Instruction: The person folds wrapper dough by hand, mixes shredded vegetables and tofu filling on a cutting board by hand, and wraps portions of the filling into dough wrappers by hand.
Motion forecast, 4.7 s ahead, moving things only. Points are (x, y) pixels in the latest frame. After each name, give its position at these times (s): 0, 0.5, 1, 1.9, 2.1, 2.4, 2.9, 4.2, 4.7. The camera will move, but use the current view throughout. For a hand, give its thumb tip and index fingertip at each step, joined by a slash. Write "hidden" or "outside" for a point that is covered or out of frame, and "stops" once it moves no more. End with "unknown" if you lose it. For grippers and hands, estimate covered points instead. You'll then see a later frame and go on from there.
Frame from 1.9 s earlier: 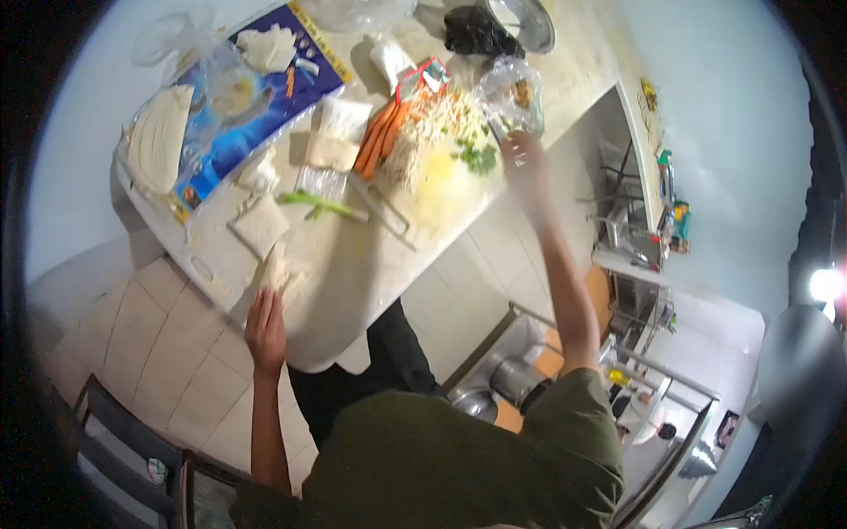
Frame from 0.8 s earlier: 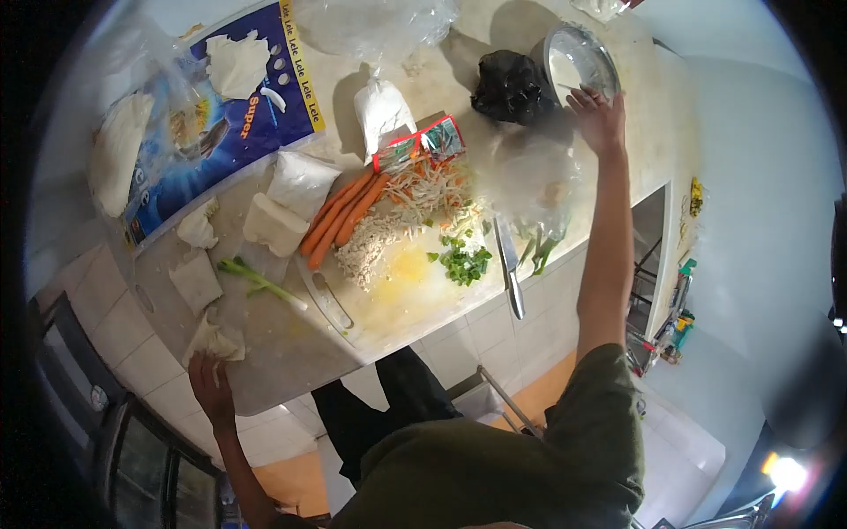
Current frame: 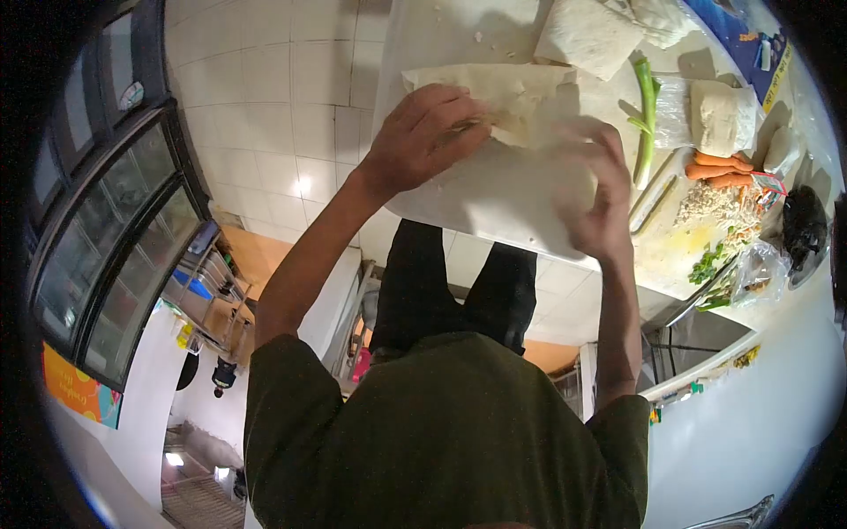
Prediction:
pale dough wrapper with filling: (503, 102) (490, 92) (493, 97) (490, 92) (494, 92) (497, 92) (490, 92) (487, 92) (484, 89)
left hand: (468, 142)/(481, 132) (474, 134)/(481, 126) (476, 139)/(485, 129) (471, 129)/(476, 97) (475, 134)/(482, 101) (470, 129)/(484, 108) (470, 131)/(478, 119) (468, 126)/(475, 109) (474, 117)/(471, 95)
right hand: (538, 192)/(552, 153) (472, 179)/(490, 113) (492, 162)/(510, 109) (508, 116)/(504, 98) (508, 123)/(507, 109) (505, 141)/(496, 124) (491, 139)/(491, 115) (508, 115)/(507, 91) (510, 108)/(497, 89)

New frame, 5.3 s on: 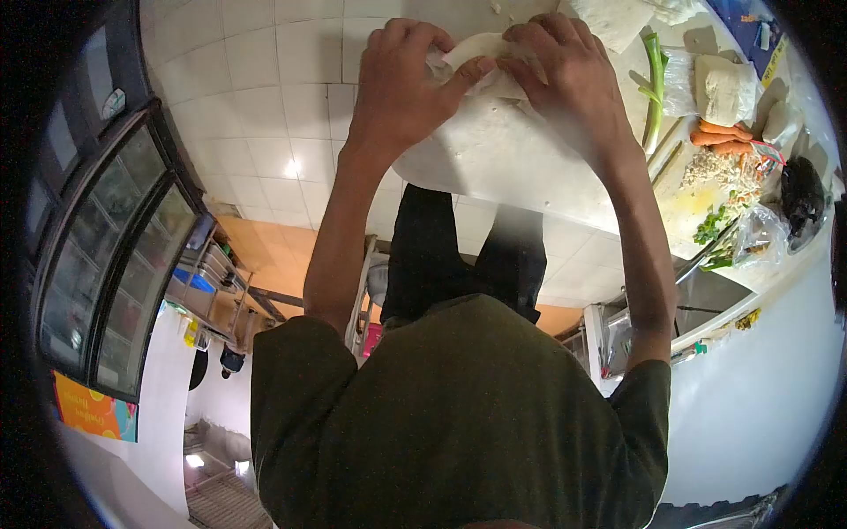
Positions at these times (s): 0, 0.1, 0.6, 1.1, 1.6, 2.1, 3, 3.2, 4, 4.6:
pale dough wrapper with filling: (484, 63) (487, 65) (485, 71) (483, 68) (481, 66) (541, 73) (521, 76) (520, 73) (516, 74) (509, 72)
left hand: (486, 73)/(444, 38) (486, 66)/(447, 42) (491, 72)/(461, 53) (450, 76)/(457, 48) (448, 79)/(442, 48) (514, 104)/(516, 57) (512, 77)/(523, 53) (506, 76)/(518, 56) (514, 72)/(513, 57) (496, 81)/(494, 60)
right hand: (511, 62)/(513, 36) (511, 64)/(515, 39) (514, 75)/(525, 52) (509, 88)/(482, 54) (512, 85)/(492, 55) (583, 109)/(602, 81) (533, 77)/(538, 53) (533, 80)/(537, 57) (529, 76)/(534, 56) (536, 87)/(521, 59)

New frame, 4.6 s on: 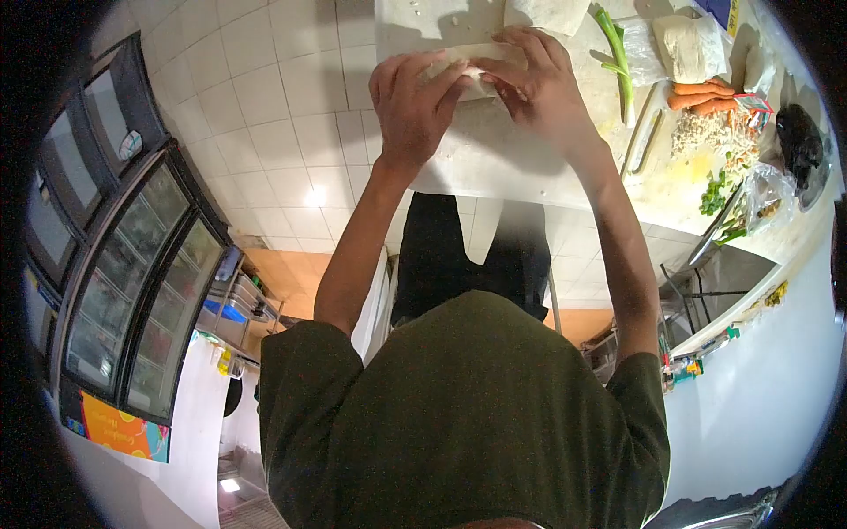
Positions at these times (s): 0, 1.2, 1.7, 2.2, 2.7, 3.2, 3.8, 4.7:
pale dough wrapper with filling: (474, 74) (482, 72) (518, 59) (494, 94) (546, 262) (516, 364) (503, 347) (581, 498)
left hand: (465, 84)/(459, 66) (452, 85)/(473, 63) (493, 71)/(477, 35) (503, 100)/(497, 64) (552, 253)/(565, 194) (572, 338)/(601, 280) (532, 325)/(561, 302) (527, 518)/outside
right hand: (500, 83)/(480, 60) (499, 61)/(504, 40) (499, 111)/(496, 108) (509, 114)/(516, 112) (592, 265)/(586, 185) (540, 412)/(595, 330) (565, 332)/(546, 334) (624, 409)/(692, 458)

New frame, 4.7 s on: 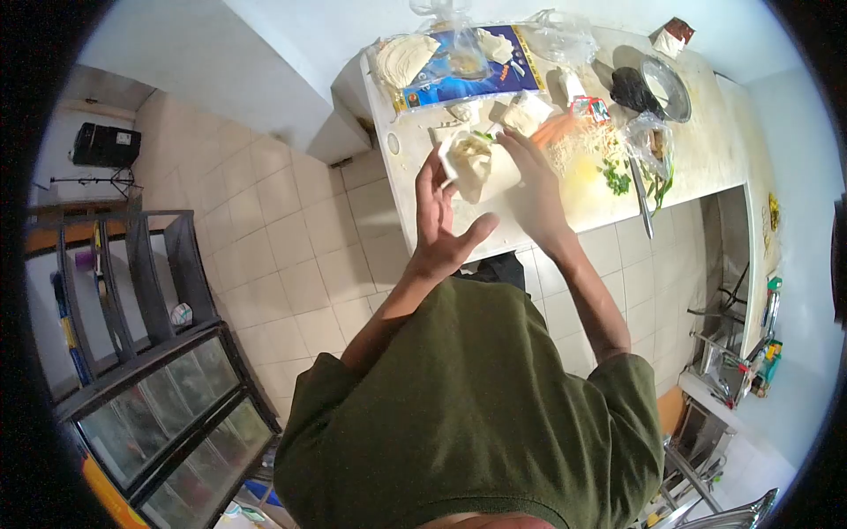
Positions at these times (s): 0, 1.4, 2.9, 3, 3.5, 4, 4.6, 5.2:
pale dough wrapper with filling: (476, 165) (456, 153) (458, 148) (459, 146) (496, 164) (514, 226) (520, 260) (524, 249)
left hand: (499, 221)/(438, 143) (433, 147)/(389, 111) (347, 185)/(389, 108) (351, 200)/(382, 107) (525, 217)/(453, 98) (489, 254)/(505, 183) (494, 266)/(519, 212) (540, 260)/(553, 212)
right hand: (513, 184)/(501, 136) (494, 169)/(497, 116) (490, 166)/(491, 114) (485, 159)/(492, 111) (494, 175)/(490, 134) (492, 216)/(489, 165) (499, 248)/(489, 199) (505, 232)/(496, 194)

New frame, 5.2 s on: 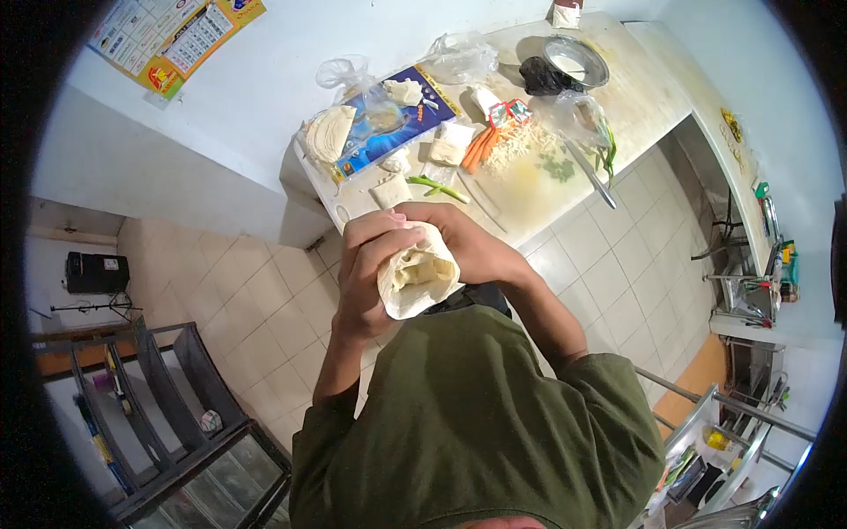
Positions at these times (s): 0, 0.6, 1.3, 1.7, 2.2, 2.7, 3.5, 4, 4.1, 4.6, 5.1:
pale dough wrapper with filling: (418, 271) (426, 272) (440, 284) (450, 314) (473, 317) (564, 236) (680, 100) (684, 100) (683, 97) (678, 84) (685, 74)
left hand: (442, 275)/(415, 231) (457, 293)/(428, 246) (448, 287)/(454, 267) (479, 339)/(479, 295) (498, 326)/(504, 303) (580, 256)/(562, 222) (580, 69)/(585, 67) (573, 75)/(576, 75) (579, 72)/(578, 70) (582, 53)/(578, 50) (690, 77)/(703, 55)
right hand: (400, 263)/(382, 234) (404, 266)/(388, 228) (429, 276)/(407, 239) (442, 288)/(418, 252) (471, 287)/(452, 236) (549, 222)/(545, 191) (674, 94)/(672, 84) (676, 95)/(677, 84) (675, 92)/(677, 81) (672, 79)/(672, 68) (675, 62)/(667, 44)

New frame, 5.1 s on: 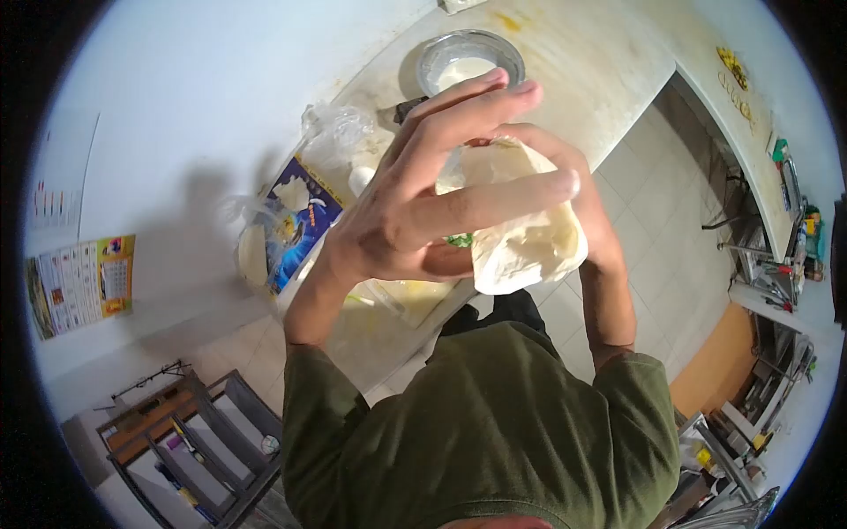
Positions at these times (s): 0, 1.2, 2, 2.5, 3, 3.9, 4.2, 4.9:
pale dough wrapper with filling: (521, 225) (317, 456) (315, 483) (295, 479) (291, 470) (297, 368) (306, 340) (311, 320)
left hand: (519, 254)/(563, 182) (327, 472)/(314, 498) (339, 495)/(328, 516) (337, 511)/(314, 513) (311, 483)/(230, 459) (267, 394)/(252, 355) (263, 347)/(261, 318) (284, 318)/(270, 298)
right hand: (493, 196)/(476, 136) (298, 424)/(263, 393) (298, 461)/(262, 424) (296, 458)/(258, 432) (297, 447)/(257, 437) (324, 352)/(297, 338) (331, 337)/(304, 315) (337, 319)/(314, 295)

